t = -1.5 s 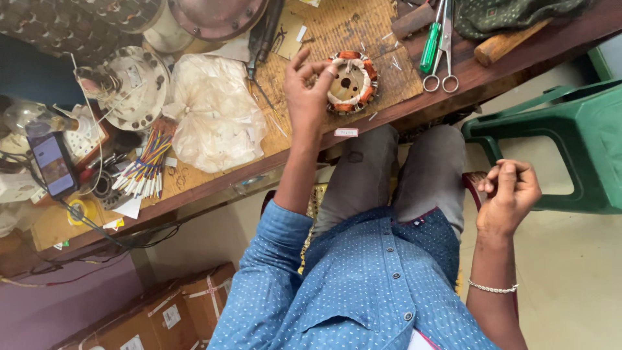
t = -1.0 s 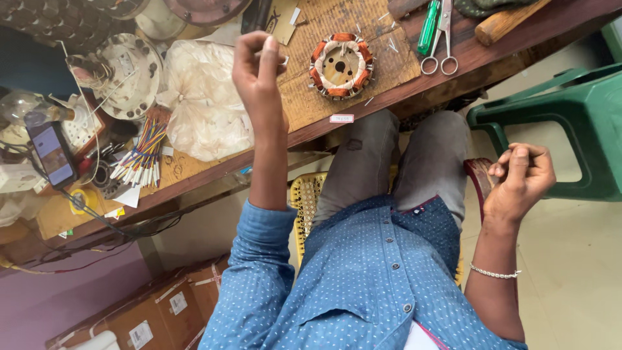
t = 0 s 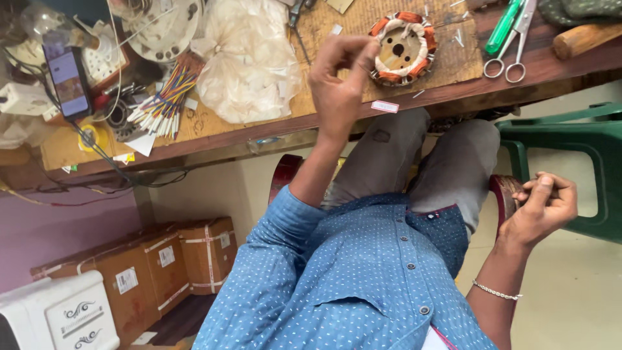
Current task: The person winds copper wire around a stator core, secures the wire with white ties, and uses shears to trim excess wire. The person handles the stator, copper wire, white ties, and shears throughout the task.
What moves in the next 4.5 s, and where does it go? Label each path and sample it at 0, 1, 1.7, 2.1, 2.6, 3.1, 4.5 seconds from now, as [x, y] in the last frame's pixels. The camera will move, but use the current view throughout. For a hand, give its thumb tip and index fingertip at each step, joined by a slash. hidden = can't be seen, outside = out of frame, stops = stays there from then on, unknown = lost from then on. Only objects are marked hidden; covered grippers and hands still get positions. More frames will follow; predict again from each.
long white sleeving tube: [119, 63] [119, 63] [131, 49] [111, 155] [389, 206] [441, 163] [485, 135]
left hand: [371, 46]/[371, 45] [263, 113]/[258, 110] [112, 51]/[103, 39] [213, 142]/[227, 108] [222, 208]/[231, 198] [432, 145]/[437, 132] [456, 146]/[465, 118]
right hand: [547, 175]/[537, 180] [519, 153]/[513, 154] [524, 167]/[520, 170] [422, 171]/[384, 131] outside [460, 161]/[436, 157] [458, 151]/[450, 150]

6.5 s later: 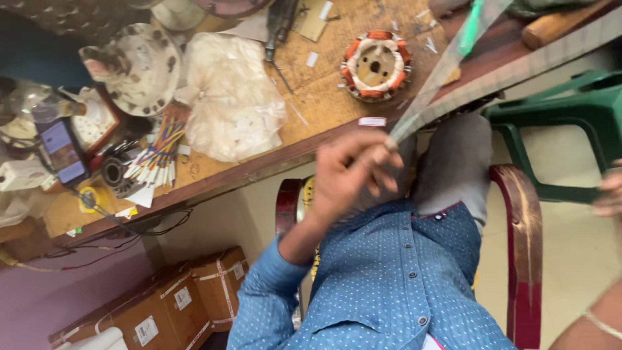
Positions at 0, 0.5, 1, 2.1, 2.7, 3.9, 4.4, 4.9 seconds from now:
steel scissors: [573, 44] [400, 165] [404, 161] [414, 165] [497, 110] [502, 173] [463, 176] [502, 151]
long white sleeving tube: [437, 78] [428, 99] [453, 101] [459, 105] [461, 95] [436, 219] [427, 210] [433, 227]
left hand: [377, 152]/[386, 141] [372, 135]/[377, 131] [378, 141]/[377, 127] [404, 168]/[421, 162] [384, 156]/[401, 152] [419, 176]/[431, 172] [426, 177]/[439, 176] [436, 181]/[451, 180]
right hand: [579, 191]/[569, 176] [411, 219]/[394, 181] [426, 221]/[406, 194] [450, 240]/[422, 211] [414, 152]/[424, 126] [426, 183]/[456, 147] [434, 184]/[455, 148] [439, 184]/[478, 137]

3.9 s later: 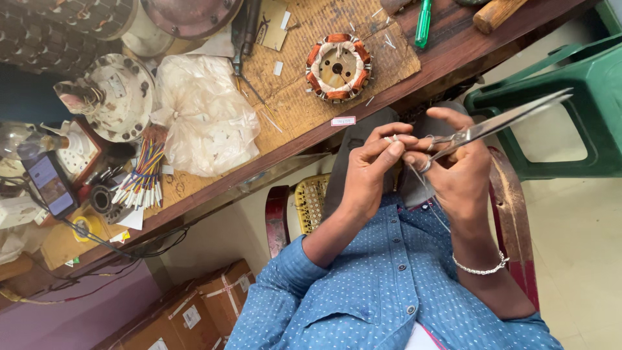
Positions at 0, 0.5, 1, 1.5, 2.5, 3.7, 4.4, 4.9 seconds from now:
steel scissors: [476, 132] [438, 141] [475, 109] [472, 102] [490, 119] [490, 116] [379, 53] [442, 19]
long white sleeving tube: [426, 190] [415, 182] [424, 197] [430, 208] [407, 188] outside outside [422, 24]
left hand: [399, 148]/[412, 142] [407, 149]/[420, 146] [417, 151]/[433, 148] [417, 152]/[426, 131] [399, 133]/[398, 114] outside [356, 24]/[353, 26] [262, 23]/[269, 19]
right hand: [407, 154]/[434, 113] [415, 155]/[432, 114] [420, 154]/[455, 100] [419, 157]/[453, 90] [408, 143]/[435, 108] [472, 169]/[464, 122] [382, 127]/[371, 92] [448, 72]/[469, 34]

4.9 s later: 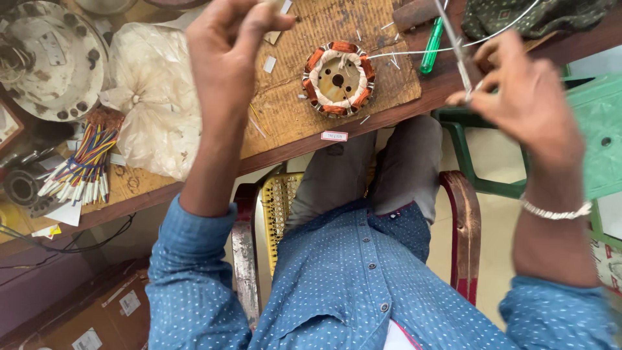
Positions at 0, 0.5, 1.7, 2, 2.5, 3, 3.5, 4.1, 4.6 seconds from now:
steel scissors: [454, 44] [439, 29] [423, 32] stops
short white sleeve piece: [286, 8] [269, 64] [307, 102] [311, 99] [314, 96] [316, 97] [315, 96] [311, 102] [309, 103]
left hand: [264, 7]/[272, 3] [271, 71]/[271, 63] [295, 99]/[298, 91] [299, 92]/[304, 88] [299, 90]/[304, 87] [301, 91]/[306, 87] [303, 91]/[307, 86] [316, 103]/[309, 100] [318, 105]/[284, 76]
right hand: [447, 100]/[475, 65] [477, 78]/[470, 56] [340, 93]/[340, 83] [332, 95]/[333, 90] [334, 100]/[336, 98] [334, 100]/[337, 100] [334, 100]/[338, 100] [340, 102]/[344, 96] [336, 103]/[339, 95]

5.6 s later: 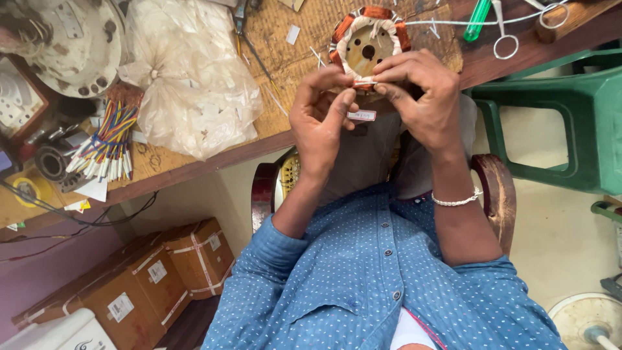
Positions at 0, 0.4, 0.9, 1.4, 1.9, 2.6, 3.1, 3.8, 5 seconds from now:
short white sleeve piece: [363, 84] [374, 79] [360, 78] [347, 76] [335, 75] stops
short white sleeve piece: hidden hidden hidden hidden hidden [270, 13] [325, 3] outside [355, 6]
left hand: [351, 93]/[331, 70] [365, 81]/[363, 73] [381, 75]/[378, 62] [370, 72]/[368, 59] [303, 54]/[305, 33] [272, 25]/outside [377, 41]/[379, 31] [407, 2]/outside [351, 5]/[351, 0]
right hand: [373, 85]/[378, 77] [377, 89]/[382, 74] [371, 82]/[385, 77] [365, 78]/[380, 73] [499, 62]/[474, 60] [450, 33]/[443, 27] outside [419, 21]/outside [404, 19]/[403, 19]

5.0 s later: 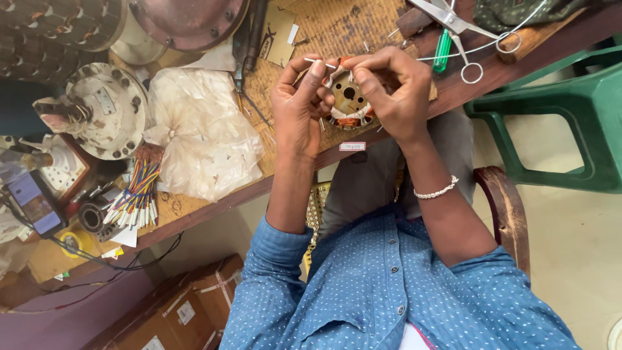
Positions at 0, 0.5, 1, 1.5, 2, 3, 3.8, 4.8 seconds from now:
short white sleeve piece: [320, 63] [323, 65] [326, 66] [327, 71] [330, 73] [346, 83] hidden hidden
left hand: [316, 64]/[317, 59] [320, 67]/[321, 61] [324, 67]/[324, 63] [329, 74]/[325, 67] [333, 76]/[330, 71] [348, 88]/[345, 80] [343, 90]/[344, 80] [354, 70]/[347, 69]
right hand: [359, 69]/[359, 69] [348, 72]/[353, 74] [349, 72]/[354, 74] [349, 76]/[353, 66] [349, 81]/[352, 71] [361, 87]/[364, 78] [359, 89]/[362, 77] [357, 77]/[374, 72]

